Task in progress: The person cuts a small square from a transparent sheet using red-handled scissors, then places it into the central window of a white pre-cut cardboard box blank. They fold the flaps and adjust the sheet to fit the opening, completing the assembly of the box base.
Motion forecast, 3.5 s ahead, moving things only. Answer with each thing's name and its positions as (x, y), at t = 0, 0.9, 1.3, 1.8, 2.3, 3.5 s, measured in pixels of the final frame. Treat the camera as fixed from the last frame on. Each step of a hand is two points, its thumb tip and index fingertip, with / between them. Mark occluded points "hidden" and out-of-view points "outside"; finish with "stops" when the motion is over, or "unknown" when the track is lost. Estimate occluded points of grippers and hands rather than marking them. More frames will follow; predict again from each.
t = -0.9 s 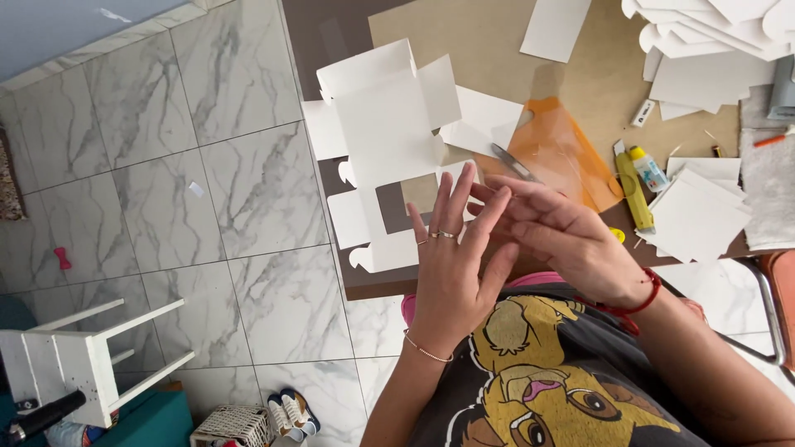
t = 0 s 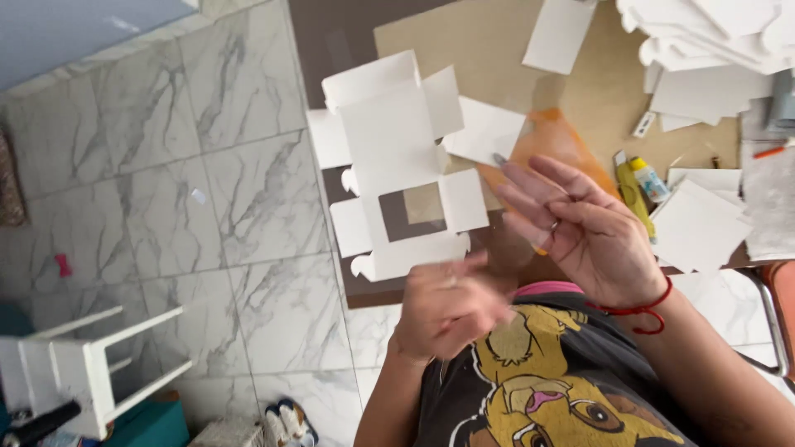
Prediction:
small transparent plastic square: (527, 211) (480, 234) (490, 239) (507, 241) hidden hidden
small glue bottle with yellow nozzle: (650, 180) (650, 180) (650, 180) (650, 180) (650, 180) (514, 190)
left hand: (483, 315)/(492, 335) (439, 219)/(428, 212) (465, 230)/(450, 222) (458, 228)/(443, 220) (437, 226)/(449, 221) (318, 271)/(326, 274)
right hand: (556, 207)/(532, 164) (482, 265)/(471, 220) (485, 238)/(488, 221) (518, 224)/(495, 213) (545, 235)/(545, 225) (532, 182)/(539, 169)

